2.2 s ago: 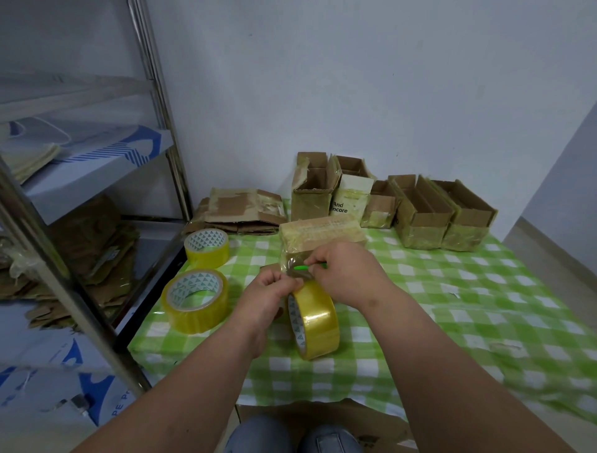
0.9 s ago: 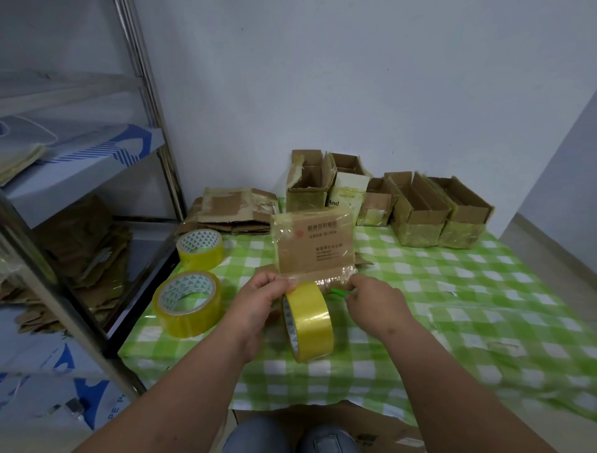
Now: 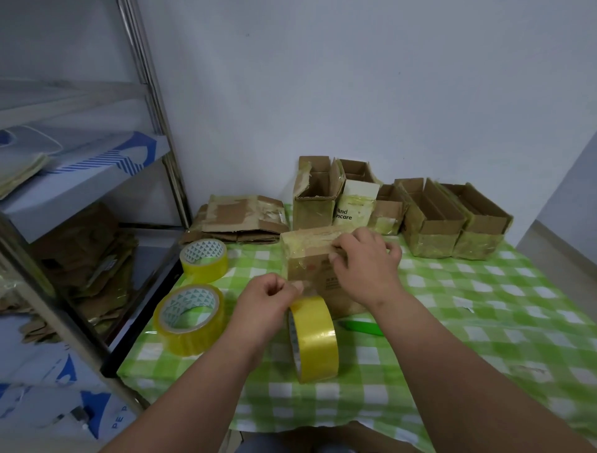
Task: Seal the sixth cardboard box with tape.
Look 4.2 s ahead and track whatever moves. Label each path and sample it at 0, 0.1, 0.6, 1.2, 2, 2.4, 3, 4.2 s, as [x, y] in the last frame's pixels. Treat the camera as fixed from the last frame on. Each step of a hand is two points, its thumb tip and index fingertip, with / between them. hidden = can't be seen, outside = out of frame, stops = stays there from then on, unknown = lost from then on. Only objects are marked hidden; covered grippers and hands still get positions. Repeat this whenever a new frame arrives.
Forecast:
small cardboard box with shipping label: [320, 266] [320, 265] [321, 262] [326, 270] [320, 269] [328, 269] [310, 285] [320, 292]
yellow packing tape roll: [312, 338] [307, 330] [301, 321] [297, 314] [299, 311] [291, 316] [286, 348] [329, 337]
left hand: [300, 283]/[286, 297] [299, 279]/[287, 292] [298, 275]/[293, 286] [289, 268]/[284, 281] [288, 265]/[281, 277] [274, 264]/[267, 276] [276, 283]/[268, 296] [290, 278]/[279, 291]
right hand: [332, 249]/[333, 241] [321, 262]/[334, 249] [303, 265]/[336, 247] [340, 259]/[348, 235] [328, 275]/[349, 232] [322, 258]/[346, 241] [312, 292]/[323, 275] [343, 355]/[349, 359]

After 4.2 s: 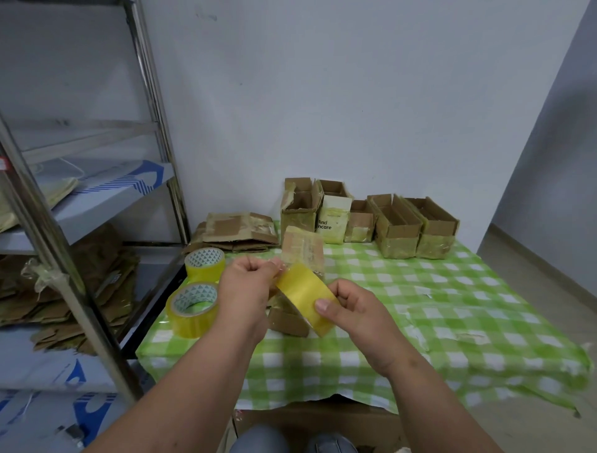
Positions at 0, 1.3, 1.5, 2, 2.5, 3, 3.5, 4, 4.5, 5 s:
yellow packing tape roll: [307, 298] [371, 287] [365, 293] [330, 296] [324, 296] [324, 288] [324, 286] hidden hidden hidden
left hand: [278, 261]/[270, 268] [254, 250]/[252, 250] [254, 257]/[251, 257] [263, 278]/[264, 281] [267, 276]/[277, 265] [274, 279]/[272, 265] [270, 283]/[272, 267] [276, 282]/[272, 269] [274, 267]/[278, 278] [279, 273]/[277, 276]
right hand: [316, 305]/[321, 310] [355, 255]/[366, 265] [350, 262]/[360, 275] [330, 274]/[313, 275] [324, 280]/[318, 283] [314, 279]/[319, 281] [308, 278]/[318, 283] [304, 275]/[318, 286] [306, 274]/[321, 288] [298, 274]/[317, 286]

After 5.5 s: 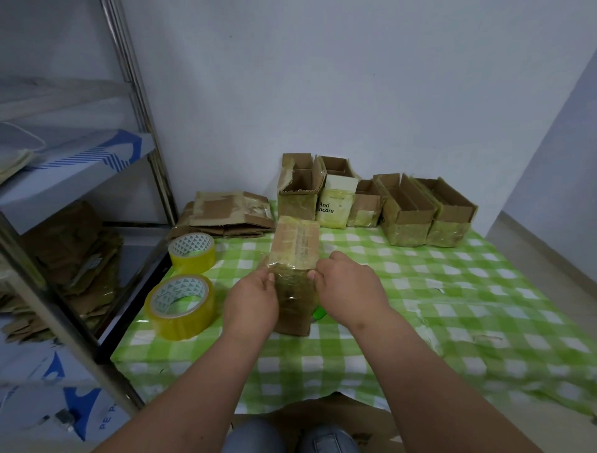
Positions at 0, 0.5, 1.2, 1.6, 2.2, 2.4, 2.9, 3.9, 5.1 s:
small cardboard box with shipping label: [294, 269] [296, 252] [313, 257] [306, 254] [302, 256] [304, 254] [307, 255] [307, 249] [307, 249]
yellow packing tape roll: hidden [303, 282] [309, 313] [299, 301] [295, 313] [298, 313] [301, 313] stops
green utility knife: [318, 314] [318, 314] [318, 314] [318, 314] [318, 314] [318, 314] [317, 296] [316, 267] [292, 272]
left hand: [269, 269]/[270, 264] [288, 251]/[239, 240] [294, 264]/[282, 236] [282, 248]/[279, 231] [278, 245]/[272, 226] [278, 242]/[264, 232] [281, 271]/[269, 233] [296, 280]/[280, 246] [299, 278]/[277, 244]
right hand: [312, 268]/[319, 277] [293, 286]/[300, 286] [305, 288]/[303, 284] [303, 288]/[301, 303] [299, 295]/[289, 303] [305, 293]/[295, 301] [323, 290]/[310, 296] [326, 268]/[315, 265] [303, 262]/[295, 264]

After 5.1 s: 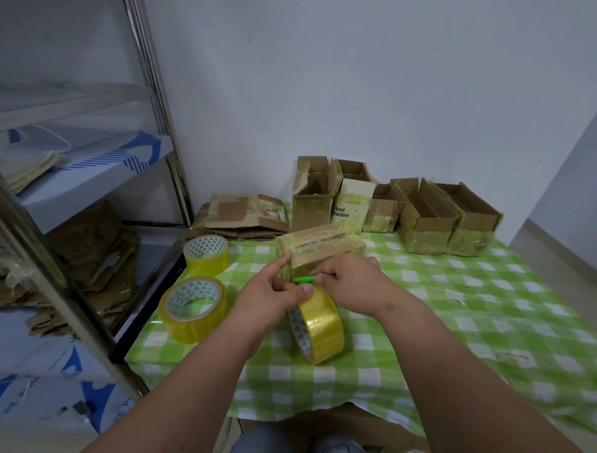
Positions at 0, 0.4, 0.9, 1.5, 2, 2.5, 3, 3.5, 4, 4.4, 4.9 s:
green utility knife: [306, 279] [320, 279] [347, 305] hidden hidden [355, 298] stops
left hand: [313, 286]/[291, 249] [311, 286]/[291, 249] [314, 289]/[294, 249] [314, 290]/[296, 248] [311, 288]/[290, 245] [309, 287]/[287, 246] [315, 284]/[278, 260] [301, 277]/[298, 273] [309, 284]/[318, 273] [309, 282]/[311, 287] [292, 267]/[294, 278]
right hand: [317, 269]/[309, 271] [332, 267]/[326, 275] [352, 304]/[345, 291] [306, 289]/[305, 286] [308, 280]/[302, 283] [317, 273]/[312, 281] [324, 274]/[317, 274] [321, 274]/[316, 276] [321, 274]/[321, 263] [315, 282]/[312, 285] [307, 292]/[324, 268]

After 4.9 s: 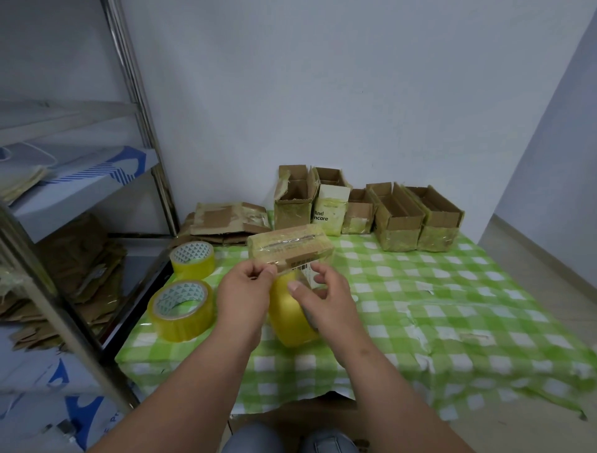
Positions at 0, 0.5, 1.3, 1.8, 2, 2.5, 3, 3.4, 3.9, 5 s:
yellow packing tape roll: [293, 310] [292, 308] [303, 329] stops
left hand: [272, 264]/[273, 274] [259, 298]/[264, 301] [259, 266]/[243, 248] [259, 257]/[240, 250] [256, 245]/[245, 245] [256, 242]/[226, 239] [238, 247]/[230, 239] [257, 232]/[248, 228] [255, 234]/[246, 222] [290, 255]/[269, 228]
right hand: [283, 283]/[300, 263] [287, 319]/[276, 296] [314, 254]/[330, 237] [311, 254]/[327, 242] [310, 256]/[322, 250] [315, 243]/[324, 236] [316, 242]/[326, 228] [315, 232]/[321, 233] [314, 233]/[320, 222] [287, 262]/[305, 228]

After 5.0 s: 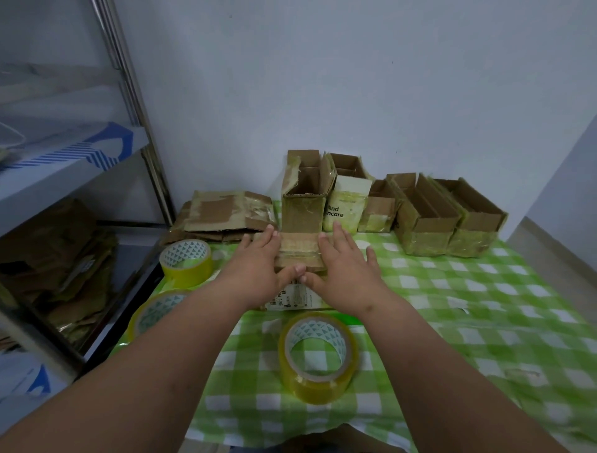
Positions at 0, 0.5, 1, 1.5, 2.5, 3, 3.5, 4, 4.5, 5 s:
small cardboard box with shipping label: [298, 268] [295, 269] [294, 269] [300, 259] [427, 263] [435, 282] [474, 271] [560, 253] [585, 251] [524, 217]
left hand: [303, 263]/[277, 227] [297, 266]/[254, 227] [292, 261]/[240, 224] [299, 252]/[273, 236] [396, 254]/[389, 222] [401, 223]/[381, 244] [433, 208]/[427, 220] [496, 239]/[473, 217] [487, 249]/[475, 216] [453, 235]/[451, 204]
right hand: [299, 272]/[321, 229] [306, 278]/[338, 228] [308, 277]/[344, 229] [318, 266]/[349, 223] [476, 252]/[468, 239] [513, 277]/[478, 271] [525, 294]/[515, 285] outside/[594, 297] outside/[580, 280] [539, 220]/[516, 235]

